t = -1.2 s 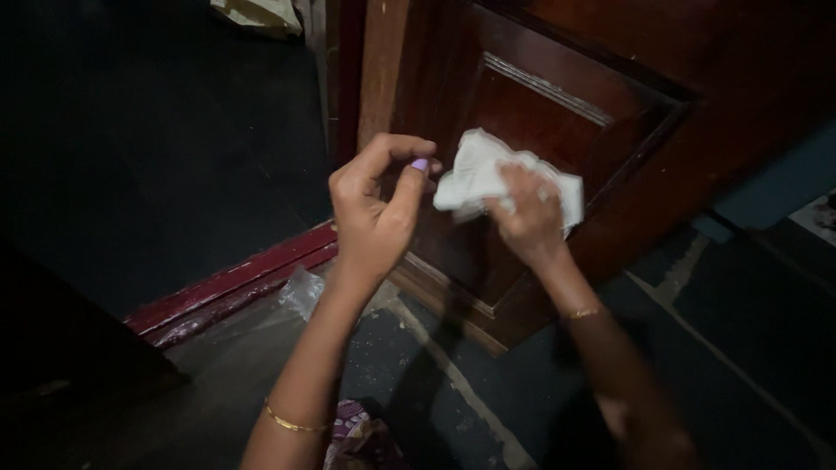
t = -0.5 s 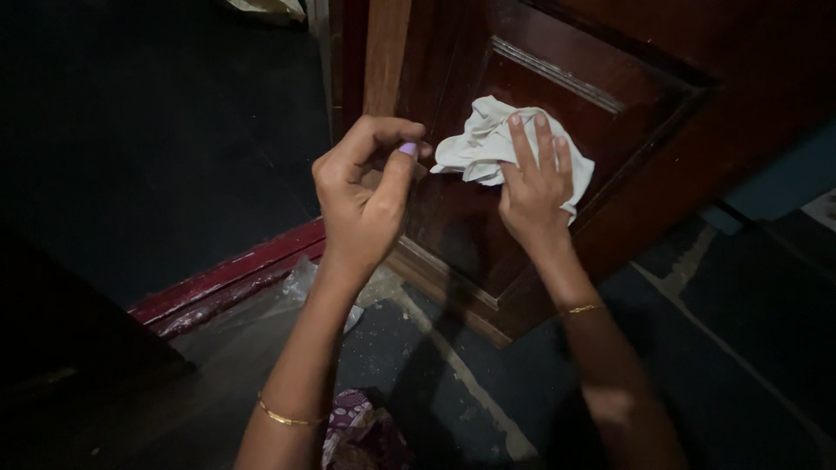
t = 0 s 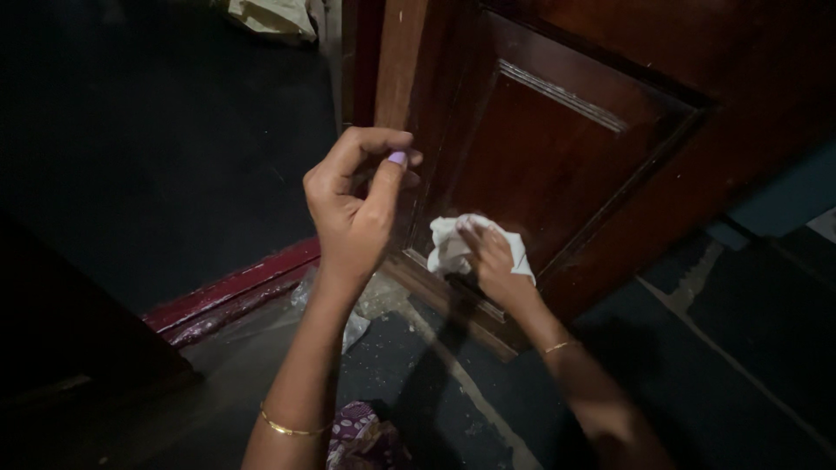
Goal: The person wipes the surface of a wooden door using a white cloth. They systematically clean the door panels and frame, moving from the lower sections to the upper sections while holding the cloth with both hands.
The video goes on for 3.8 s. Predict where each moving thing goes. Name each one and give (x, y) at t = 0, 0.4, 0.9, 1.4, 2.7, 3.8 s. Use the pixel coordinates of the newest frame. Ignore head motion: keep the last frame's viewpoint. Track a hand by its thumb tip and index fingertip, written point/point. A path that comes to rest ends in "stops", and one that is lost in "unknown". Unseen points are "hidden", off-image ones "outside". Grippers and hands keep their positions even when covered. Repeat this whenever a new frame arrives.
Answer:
white cloth: (479, 249) (504, 175) (496, 77) (522, 101) (492, 78) (475, 261)
left hand: (397, 151)/(408, 140) (396, 153)/(407, 144) (389, 157)/(400, 148) (385, 163)/(396, 154) (434, 159)/(445, 152) (415, 170)/(423, 158)
right hand: (472, 256)/(466, 236) (500, 195)/(496, 194) (488, 106)/(487, 106) (528, 109)/(525, 117) (490, 92)/(482, 87) (473, 258)/(466, 230)

